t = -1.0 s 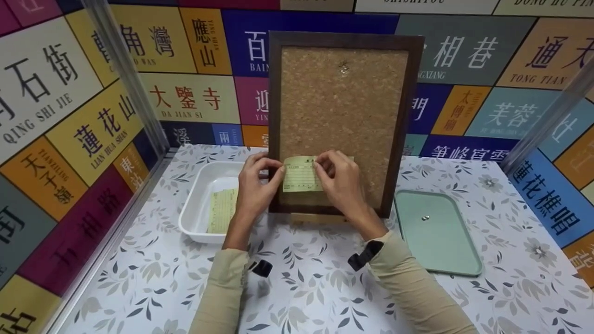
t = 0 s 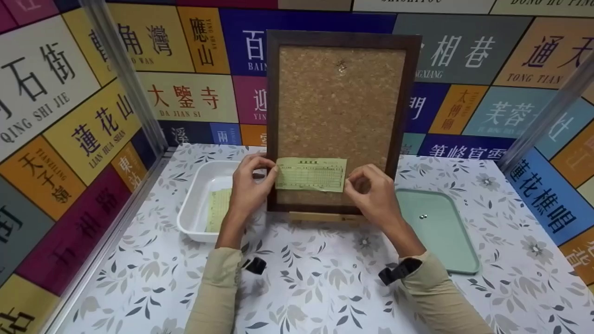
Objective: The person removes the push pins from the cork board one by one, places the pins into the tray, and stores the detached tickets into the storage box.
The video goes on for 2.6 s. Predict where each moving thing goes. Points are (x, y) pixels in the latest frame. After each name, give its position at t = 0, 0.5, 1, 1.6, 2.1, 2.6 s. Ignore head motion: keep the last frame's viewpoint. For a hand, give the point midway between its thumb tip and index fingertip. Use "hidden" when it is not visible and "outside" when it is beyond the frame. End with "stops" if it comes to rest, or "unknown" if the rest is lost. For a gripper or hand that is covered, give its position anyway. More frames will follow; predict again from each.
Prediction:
yellow paper ticket: (311, 173) (294, 181) (256, 169) (230, 199) (221, 204) (223, 207)
small metal push pin: (347, 181) (389, 190) (419, 195) (429, 201) (431, 204) (433, 209)
left hand: (282, 164) (266, 166) (228, 157) (216, 162) (217, 171) (222, 177)
right hand: (354, 177) (397, 185) (426, 192) (436, 197) (437, 200) (439, 205)

